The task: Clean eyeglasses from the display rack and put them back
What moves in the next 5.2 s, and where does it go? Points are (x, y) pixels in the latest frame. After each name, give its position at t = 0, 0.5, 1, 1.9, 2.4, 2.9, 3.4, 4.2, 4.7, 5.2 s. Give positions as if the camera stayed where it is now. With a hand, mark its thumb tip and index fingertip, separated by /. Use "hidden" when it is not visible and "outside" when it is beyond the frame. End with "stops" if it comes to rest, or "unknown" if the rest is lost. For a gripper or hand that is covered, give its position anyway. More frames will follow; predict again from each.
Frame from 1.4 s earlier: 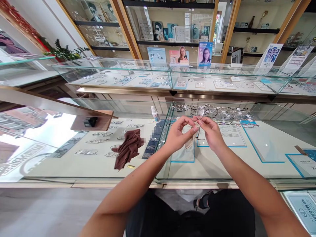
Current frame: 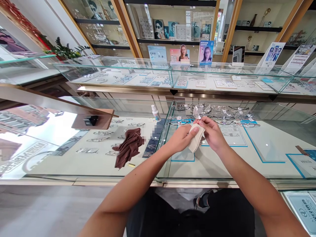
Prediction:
beige cleaning cloth: (197, 137) (198, 136) (197, 134) (194, 133) (198, 133) (198, 132) (188, 121) (188, 128) (190, 125) (188, 128)
thin metal-rimmed eyeglasses: (200, 123) (201, 128) (200, 128) (199, 127) (200, 127) (200, 127) (196, 123) (195, 129) (196, 127) (194, 129)
left hand: (200, 128)/(193, 139) (203, 130)/(198, 139) (204, 130)/(201, 130) (198, 125)/(196, 130) (203, 132)/(202, 128) (196, 122)/(196, 132) (182, 111)/(191, 122) (193, 120)/(190, 125) (194, 127)/(193, 121) (190, 118)/(186, 127)
right hand: (198, 121)/(200, 125) (200, 121)/(200, 124) (200, 121)/(199, 123) (197, 123)/(198, 125) (200, 120)/(200, 123) (202, 119)/(203, 121) (196, 124)/(197, 128) (190, 132)/(191, 135) (195, 128)/(197, 129) (192, 132)/(194, 133)

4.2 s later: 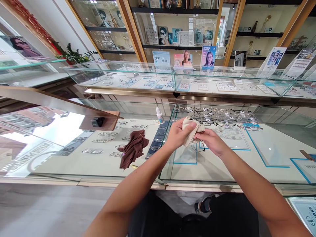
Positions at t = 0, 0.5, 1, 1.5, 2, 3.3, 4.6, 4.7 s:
beige cleaning cloth: (192, 130) (193, 128) (192, 131) (192, 128) (192, 127) (188, 127) (194, 120) (194, 120)
thin metal-rimmed eyeglasses: (198, 132) (199, 129) (197, 132) (198, 129) (197, 128) (194, 129) (204, 123) (203, 124)
left hand: (197, 122)/(193, 128) (198, 129)/(196, 124) (193, 120)/(189, 129) (200, 128)/(196, 125) (193, 120)/(192, 126) (187, 113)/(189, 125) (191, 116)/(196, 118) (192, 116)/(196, 118)
right hand: (193, 134)/(194, 137) (198, 130)/(199, 132) (195, 134)/(197, 136) (196, 132)/(198, 134) (197, 130)/(198, 133) (193, 132)/(193, 135) (201, 127)/(200, 131) (201, 128)/(199, 131)

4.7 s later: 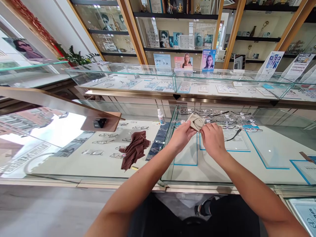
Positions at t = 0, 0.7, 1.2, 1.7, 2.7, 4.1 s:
beige cleaning cloth: (196, 122) (207, 133) (201, 155) (200, 159) stops
thin metal-rimmed eyeglasses: (204, 126) (214, 126) (223, 114) (218, 124) (202, 85) (200, 70)
left hand: (192, 118)/(196, 120) (208, 134)/(212, 143) (207, 138)/(196, 147) (205, 136)/(203, 128) (194, 103)/(178, 76) (186, 85)/(165, 56)
right hand: (201, 130)/(200, 132) (211, 121)/(210, 125) (221, 114)/(222, 119) (219, 122)/(219, 126) (249, 83)/(227, 78) (217, 84)/(230, 61)

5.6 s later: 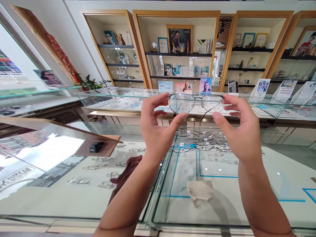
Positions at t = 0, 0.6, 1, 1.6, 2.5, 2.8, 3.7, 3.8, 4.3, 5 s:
thin metal-rimmed eyeglasses: (196, 103) (196, 103) (195, 104) (194, 104) (193, 99) (193, 100) (193, 98) (193, 97) (187, 100) (192, 105)
left hand: (187, 113)/(168, 95) (186, 113)/(169, 94) (188, 114)/(169, 93) (188, 114)/(168, 93) (179, 109)/(166, 91) (181, 110)/(165, 91) (180, 111)/(164, 89) (180, 112)/(164, 89) (180, 110)/(159, 88) (190, 116)/(159, 91)
right hand: (214, 113)/(220, 97) (214, 113)/(220, 97) (213, 113)/(217, 98) (210, 113)/(212, 101) (214, 112)/(218, 91) (214, 111)/(216, 94) (219, 111)/(220, 91) (217, 113)/(218, 90) (212, 116)/(212, 91) (229, 103)/(220, 97)

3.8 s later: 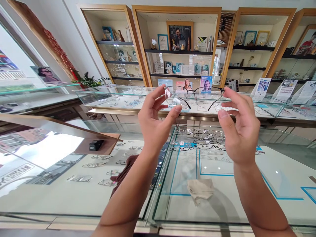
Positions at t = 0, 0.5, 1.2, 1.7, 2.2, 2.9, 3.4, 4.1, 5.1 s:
thin metal-rimmed eyeglasses: (195, 95) (188, 98) (193, 104) (196, 104) (198, 105) (197, 106) (197, 104) (196, 104) (191, 106)
left hand: (181, 110)/(165, 87) (181, 108)/(160, 86) (191, 114)/(160, 88) (194, 119)/(165, 92) (194, 115)/(168, 92) (192, 114)/(168, 94) (189, 112)/(171, 90) (187, 113)/(169, 91) (189, 117)/(162, 93)
right hand: (219, 112)/(221, 88) (214, 114)/(215, 89) (232, 102)/(222, 95) (228, 101)/(223, 101) (228, 101)/(222, 100) (222, 100)/(220, 103) (227, 99)/(224, 101) (225, 100)/(223, 102) (219, 103)/(217, 104)

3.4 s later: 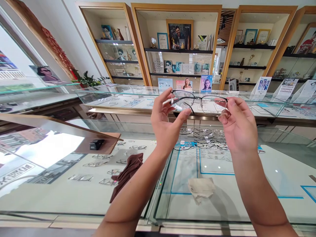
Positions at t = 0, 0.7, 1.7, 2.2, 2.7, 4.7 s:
thin metal-rimmed eyeglasses: (198, 103) (198, 103) (192, 103) (200, 104) (204, 117) (185, 137)
left hand: (190, 111)/(172, 89) (188, 112)/(170, 90) (190, 116)/(163, 92) (179, 102)/(182, 101) (192, 109)/(194, 117) unknown
right hand: (228, 98)/(226, 100) (226, 99)/(224, 101) (220, 102)/(217, 103) (206, 116)/(206, 102) (197, 122)/(194, 111) (186, 134)/(186, 137)

